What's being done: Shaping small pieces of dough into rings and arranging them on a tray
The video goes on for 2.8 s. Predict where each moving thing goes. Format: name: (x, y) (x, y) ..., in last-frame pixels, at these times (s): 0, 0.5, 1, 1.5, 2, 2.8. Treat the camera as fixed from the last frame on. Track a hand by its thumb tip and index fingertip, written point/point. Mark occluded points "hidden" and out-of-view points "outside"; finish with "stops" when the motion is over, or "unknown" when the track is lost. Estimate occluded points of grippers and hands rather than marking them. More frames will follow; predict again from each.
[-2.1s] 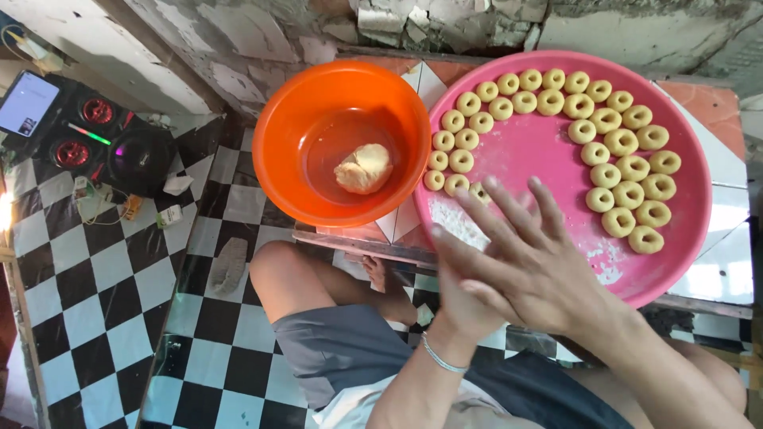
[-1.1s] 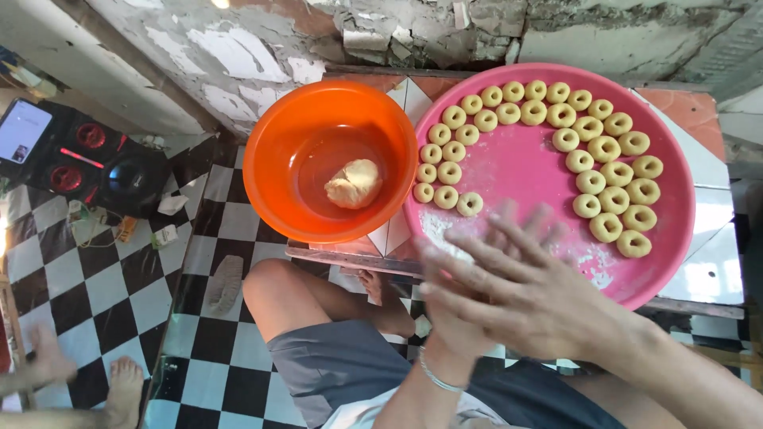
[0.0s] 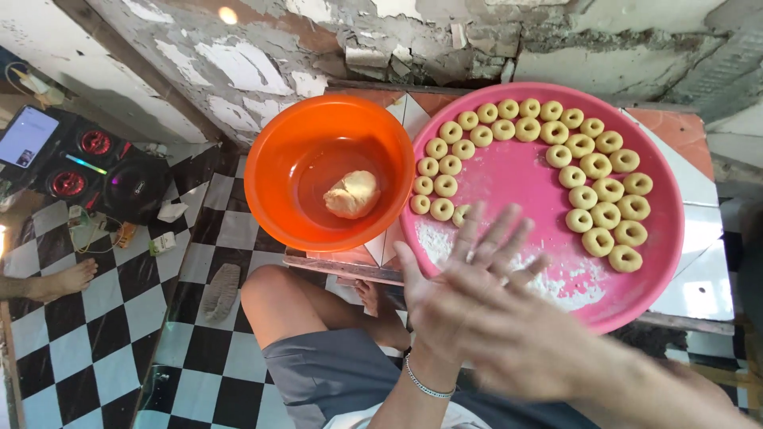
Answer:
left hand: (405, 242)/(492, 206) (434, 259)/(517, 222) (418, 241)/(517, 223) (438, 254)/(532, 223) (443, 309)/(452, 264) (414, 260)/(492, 218)
right hand: (459, 367)/(419, 317) (446, 389)/(400, 327) (456, 339)/(427, 295) (442, 374)/(402, 336) (460, 346)/(418, 304) (451, 350)/(411, 307)

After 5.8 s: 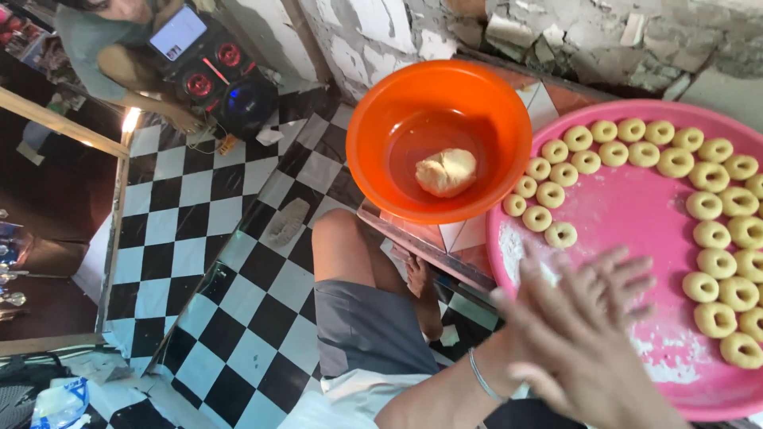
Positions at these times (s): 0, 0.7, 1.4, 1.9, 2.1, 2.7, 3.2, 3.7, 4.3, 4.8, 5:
left hand: (525, 238)/(633, 247) (517, 217)/(608, 217) (501, 228)/(593, 219) (515, 230)/(609, 222) (508, 230)/(604, 220) (521, 245)/(612, 238) (489, 295)/(535, 252) (491, 226)/(583, 232) (512, 244)/(607, 252) (506, 232)/(609, 243) (493, 223)/(598, 227)
right hand: (512, 366)/(507, 290) (534, 308)/(545, 233) (521, 320)/(519, 261) (495, 339)/(474, 280) (523, 313)/(502, 264) (538, 341)/(519, 257) (557, 326)/(551, 241) (533, 312)/(514, 262) (519, 334)/(508, 277) (520, 338)/(496, 294) (491, 357)/(476, 304)

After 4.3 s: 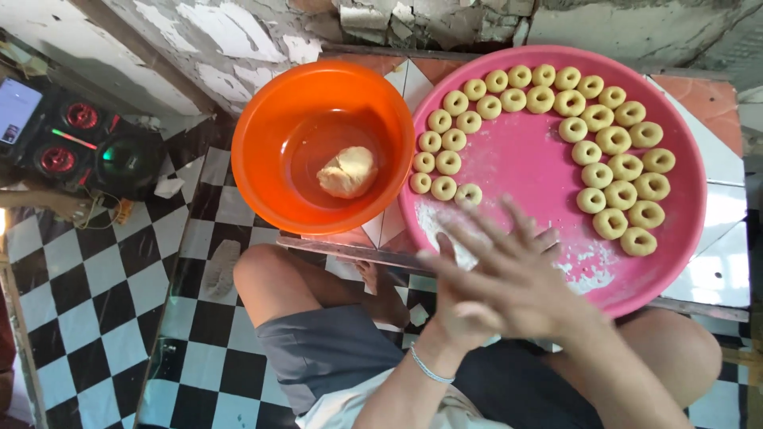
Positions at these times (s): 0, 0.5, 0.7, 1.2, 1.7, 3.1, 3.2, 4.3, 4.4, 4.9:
left hand: (424, 220)/(504, 200) (411, 213)/(502, 191) (397, 209)/(488, 180) (429, 219)/(523, 199) (444, 210)/(525, 189) (416, 227)/(493, 198) (441, 241)/(501, 198) (425, 292)/(432, 245) (430, 217)/(501, 198) (419, 226)/(483, 192)
right hand: (447, 308)/(420, 259) (452, 308)/(418, 277) (431, 339)/(401, 294) (463, 312)/(440, 258) (439, 334)/(421, 259) (448, 293)/(420, 247) (417, 327)/(390, 278) (447, 325)/(412, 245) (470, 319)/(421, 240) (433, 305)/(410, 244)

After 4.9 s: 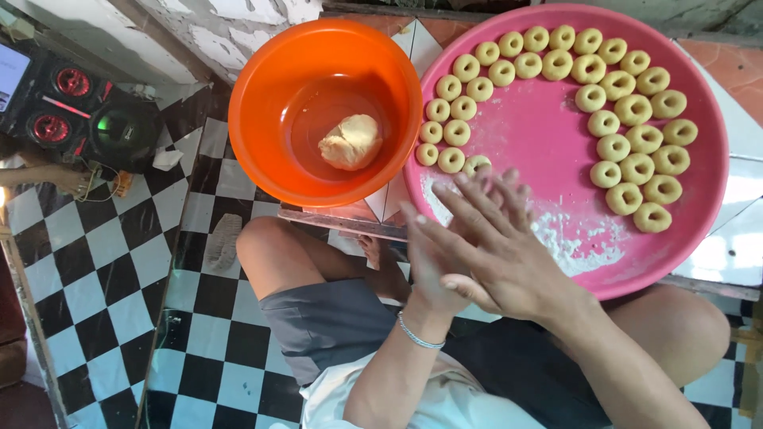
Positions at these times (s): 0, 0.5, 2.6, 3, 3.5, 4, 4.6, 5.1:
left hand: (426, 202)/(494, 167) (430, 197)/(511, 171) (404, 190)/(503, 162) (424, 196)/(510, 166) (444, 192)/(528, 167) (424, 194)/(523, 168) (428, 192)/(510, 169) (427, 196)/(527, 178)
right hand: (440, 283)/(417, 220) (430, 298)/(415, 238) (438, 294)/(403, 264) (437, 297)/(407, 251) (462, 295)/(441, 232) (471, 264)/(447, 215) (438, 283)/(413, 246) (472, 265)/(454, 216)

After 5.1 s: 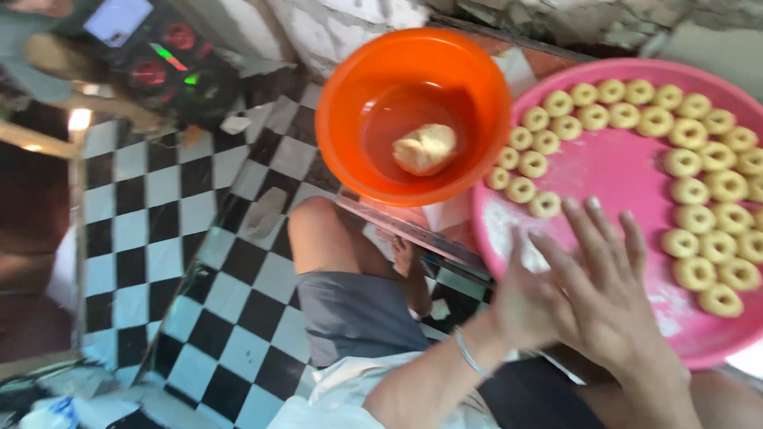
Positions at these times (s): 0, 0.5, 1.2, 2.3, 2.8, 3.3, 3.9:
left hand: (512, 221)/(610, 227) (506, 216)/(589, 196) (500, 212)/(588, 213) (496, 212)/(591, 205) (520, 246)/(575, 223) (515, 206)/(602, 201) (487, 239)/(554, 214)
right hand: (536, 299)/(530, 246) (485, 329)/(477, 261) (500, 310)/(485, 263) (505, 329)/(491, 272) (535, 291)/(534, 232) (527, 314)/(525, 228) (508, 305)/(503, 231)

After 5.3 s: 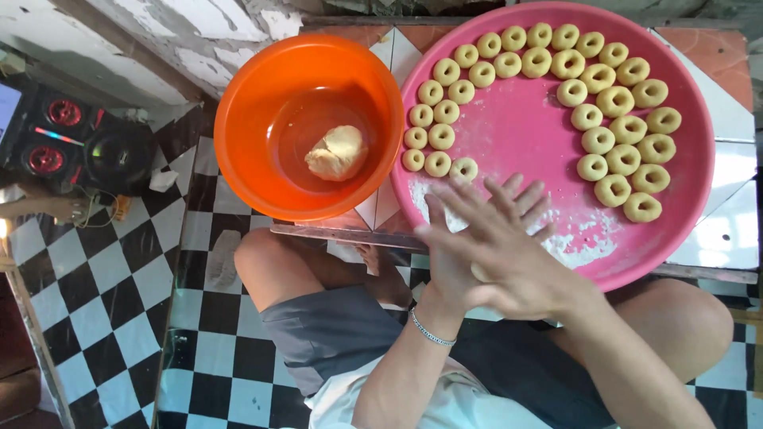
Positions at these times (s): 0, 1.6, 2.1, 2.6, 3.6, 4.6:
small pale dough ball: (480, 272) hidden hidden hidden (466, 262) (447, 258)
left hand: (429, 193)/(515, 178) (462, 265)/(437, 222) (428, 221)/(507, 199) (413, 207)/(482, 173) (400, 191)/(496, 170) (383, 193)/(467, 170)
right hand: (467, 294)/(426, 227) (483, 266)/(456, 201) (470, 283)/(446, 225) (449, 321)/(414, 270) (580, 260)/(530, 167) (488, 243)/(467, 206)

